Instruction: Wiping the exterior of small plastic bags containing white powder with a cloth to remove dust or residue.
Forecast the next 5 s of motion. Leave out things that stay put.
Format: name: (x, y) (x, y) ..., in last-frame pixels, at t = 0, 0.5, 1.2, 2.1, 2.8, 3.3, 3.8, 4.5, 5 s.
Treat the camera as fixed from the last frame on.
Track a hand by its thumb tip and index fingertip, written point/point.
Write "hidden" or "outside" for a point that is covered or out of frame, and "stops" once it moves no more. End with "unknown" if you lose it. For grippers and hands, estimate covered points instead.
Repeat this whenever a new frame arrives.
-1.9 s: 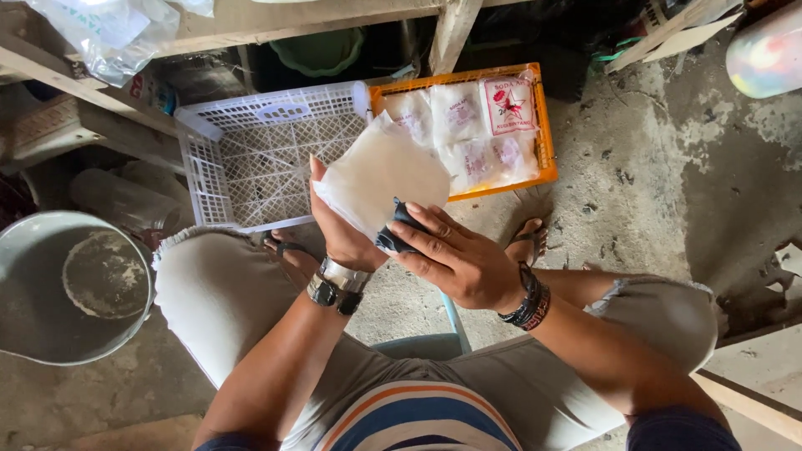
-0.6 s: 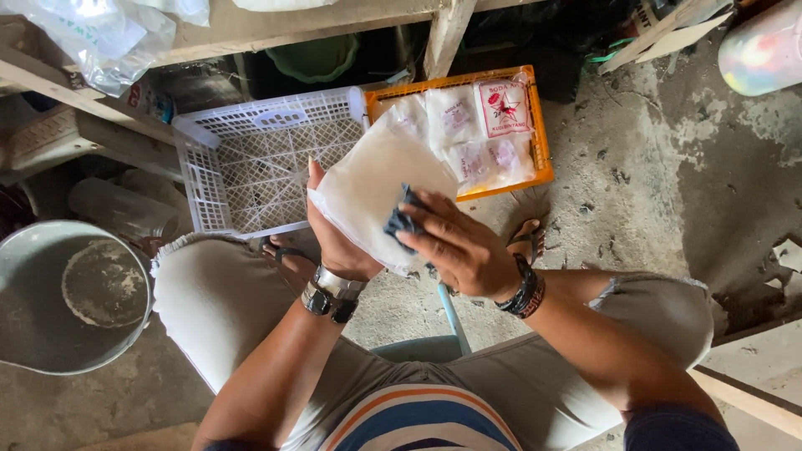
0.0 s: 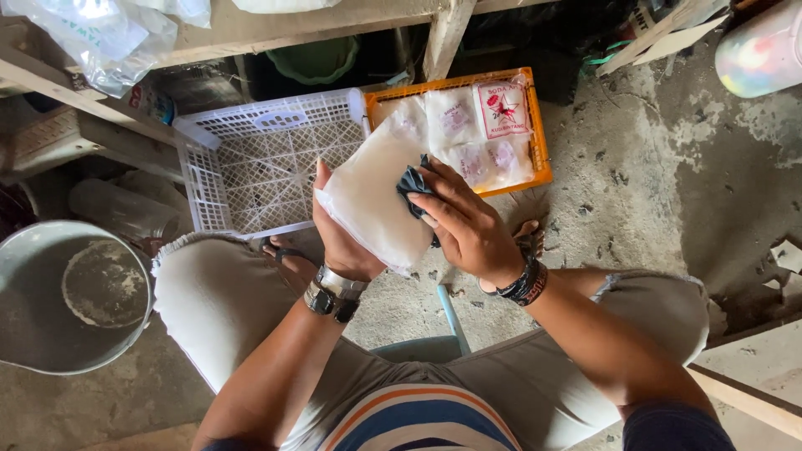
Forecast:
plastic bag of white powder with red label: (380, 194) (381, 198) (392, 205) (395, 212) (398, 211) (398, 211) (399, 211) (399, 213) (391, 208)
dark grey wiping cloth: (415, 188) (408, 196) (402, 205) (404, 195) (402, 200) (401, 199) (401, 200) (413, 179) (414, 181)
left hand: (314, 151)/(383, 155) (321, 158)/(392, 155) (336, 163)/(410, 169) (351, 163)/(414, 170) (354, 168)/(417, 173) (354, 169)/(417, 173) (352, 167)/(417, 173) (357, 165)/(410, 167) (349, 164)/(405, 162)
right hand: (426, 218)/(406, 196) (419, 224)/(399, 202) (414, 233)/(395, 213) (417, 222)/(397, 199) (413, 230)/(395, 206) (414, 228)/(397, 204) (414, 229)/(395, 205) (421, 207)/(405, 183) (421, 210)/(406, 186)

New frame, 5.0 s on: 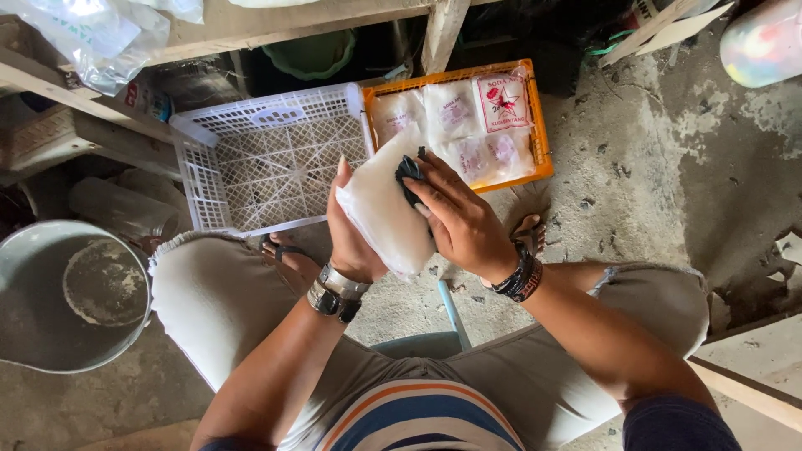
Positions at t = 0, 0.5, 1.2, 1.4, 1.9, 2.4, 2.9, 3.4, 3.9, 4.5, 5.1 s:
plastic bag of white powder with red label: (388, 204) (395, 211) (395, 216) (396, 215) (402, 218) (393, 203) (406, 211) (394, 203) (387, 192) (415, 188) (396, 193)
dark grey wiping cloth: (411, 177) (408, 176) (404, 177) (412, 168) (426, 153) (443, 147) (442, 140) (433, 150) (445, 169) (471, 110) (439, 135)
left hand: (345, 160)/(402, 157) (360, 165)/(411, 171) (357, 169)/(414, 168) (361, 171)/(413, 170) (368, 158)/(418, 160) (344, 153)/(403, 148) (365, 159)/(414, 158) (342, 150)/(402, 143) (328, 142)/(391, 141) (360, 124)/(419, 128) (347, 147)/(405, 145)
right hand: (418, 206)/(403, 182) (414, 209)/(398, 183) (422, 204)/(397, 183) (424, 195)/(405, 169) (440, 182)/(421, 156) (448, 172)/(434, 140) (447, 162)/(436, 131) (446, 177)/(425, 150) (459, 195)/(436, 173) (482, 133)/(465, 100) (453, 166)/(429, 133)

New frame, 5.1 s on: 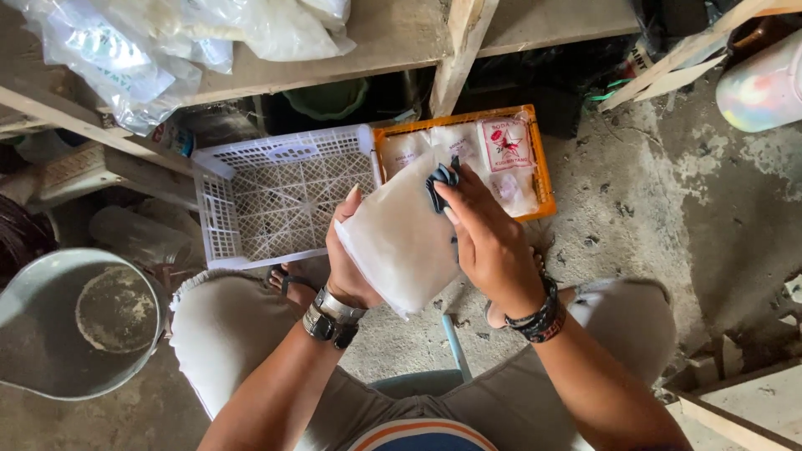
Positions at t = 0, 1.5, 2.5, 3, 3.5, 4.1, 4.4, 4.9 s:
plastic bag of white powder with red label: (401, 237) (406, 231) (396, 229) (404, 221) (418, 220) (426, 221) (409, 220) (397, 212)
dark grey wiping cloth: (442, 185) (415, 220) (413, 219) (400, 240) (408, 232) (407, 229) (402, 236) (404, 241)
left hand: (356, 193)/(410, 191) (368, 193)/(419, 195) (355, 196)/(405, 185) (362, 192)/(407, 213) (387, 204)/(413, 221) (382, 234)/(389, 202) (368, 190)/(407, 218) (354, 187)/(406, 191)
right hand: (455, 214)/(433, 184) (416, 252)/(391, 228) (413, 251)/(394, 221) (384, 288)/(357, 263) (388, 272)/(363, 246) (388, 272)/(365, 239) (385, 283)/(362, 253) (392, 289)/(364, 264)

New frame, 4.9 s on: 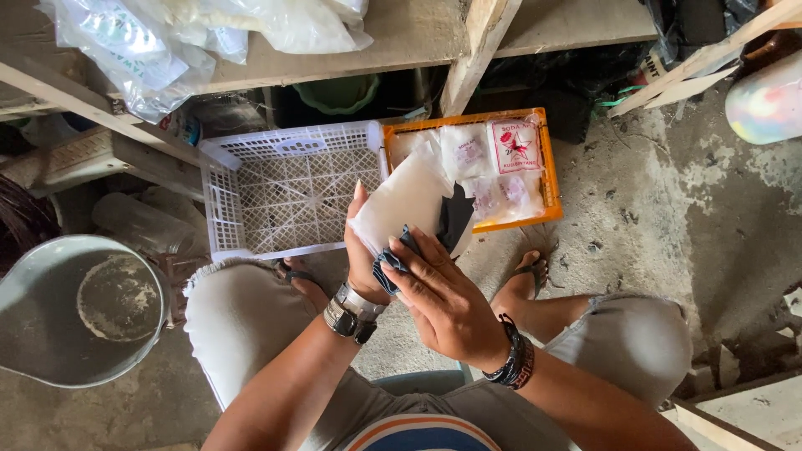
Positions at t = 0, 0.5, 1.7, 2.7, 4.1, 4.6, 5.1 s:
plastic bag of white powder with red label: (409, 213) (419, 220) (424, 259) (418, 234) (415, 240) (409, 230) (409, 233)
dark grey wiping cloth: (419, 244) (418, 242) (437, 203) (471, 175) (440, 241) (414, 249) (417, 249)
left hand: (367, 186)/(418, 192) (389, 194)/(423, 217) (400, 212)/(441, 213) (375, 195)/(433, 189) (384, 192)/(386, 205) (381, 189)/(405, 199) (344, 198)/(379, 200)
right hand: (404, 292)/(377, 266) (401, 281)/(376, 253) (438, 231)/(421, 195) (472, 197)/(463, 164) (427, 252)/(426, 219) (410, 270)/(394, 234) (436, 263)/(409, 235)

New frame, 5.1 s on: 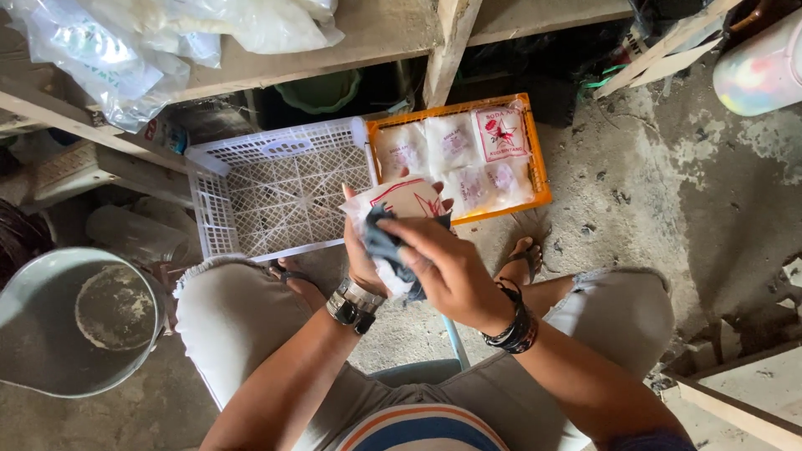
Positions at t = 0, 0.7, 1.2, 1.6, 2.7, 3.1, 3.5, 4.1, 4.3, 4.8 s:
plastic bag of white powder with red label: (397, 228) (404, 236) (390, 236) (380, 232) (406, 244) (404, 250) (402, 251) (391, 242) (379, 232) (368, 222)
dark grey wiping cloth: (391, 242) (399, 217) (394, 205) (392, 207) (399, 209) (407, 202) (414, 182) (429, 174) (427, 184) (415, 207)
left hand: (329, 198)/(366, 197) (341, 186)/(407, 175) (325, 188)/(403, 168) (313, 181)/(399, 169) (327, 199)/(375, 197) (338, 204)/(380, 201) (353, 188)/(409, 179) (352, 189)/(401, 171) (339, 193)/(380, 179) (316, 186)/(373, 165)
right hand: (410, 254)/(382, 229) (372, 275)/(354, 226) (399, 233)/(378, 193) (402, 237)/(382, 198) (389, 245)/(357, 220) (411, 215)/(383, 189) (435, 191)/(406, 165) (445, 185)/(429, 151) (442, 193)/(423, 161) (431, 241)/(403, 214)

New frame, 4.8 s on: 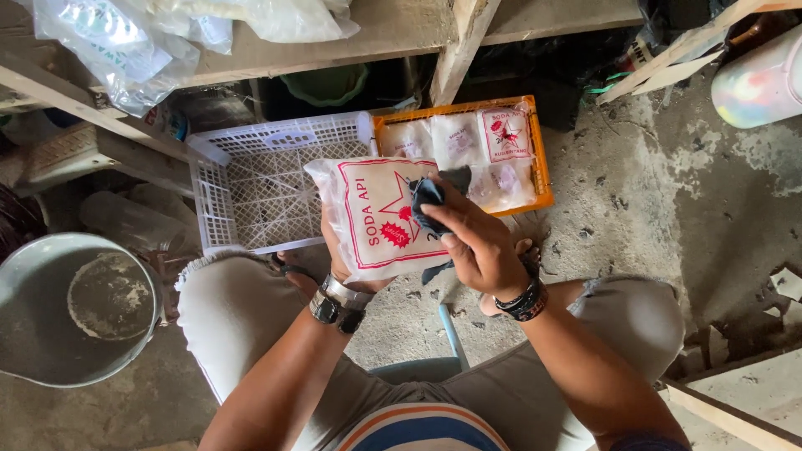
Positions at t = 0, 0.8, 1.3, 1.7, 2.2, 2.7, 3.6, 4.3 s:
plastic bag of white powder with red label: (383, 217) (390, 222) (405, 222) (401, 223) (391, 222) (409, 230) (428, 240) (400, 233)
dark grey wiping cloth: (435, 203) (404, 230) (400, 230) (415, 224) (420, 223) (395, 234) (378, 247) (425, 221)
left hand: (333, 178)/(392, 160) (326, 180)/(397, 156) (331, 180)/(412, 163) (329, 180)/(415, 166) (309, 177)/(394, 159) (388, 193)/(489, 179) (424, 214)/(524, 195) (317, 184)/(417, 166)
right hand: (449, 238)/(422, 209) (391, 281)/(358, 276) (391, 298)/(356, 287) (420, 279)/(389, 264) (424, 281)/(394, 262) (384, 296)/(356, 275) (366, 314)/(342, 294) (424, 286)/(397, 251)

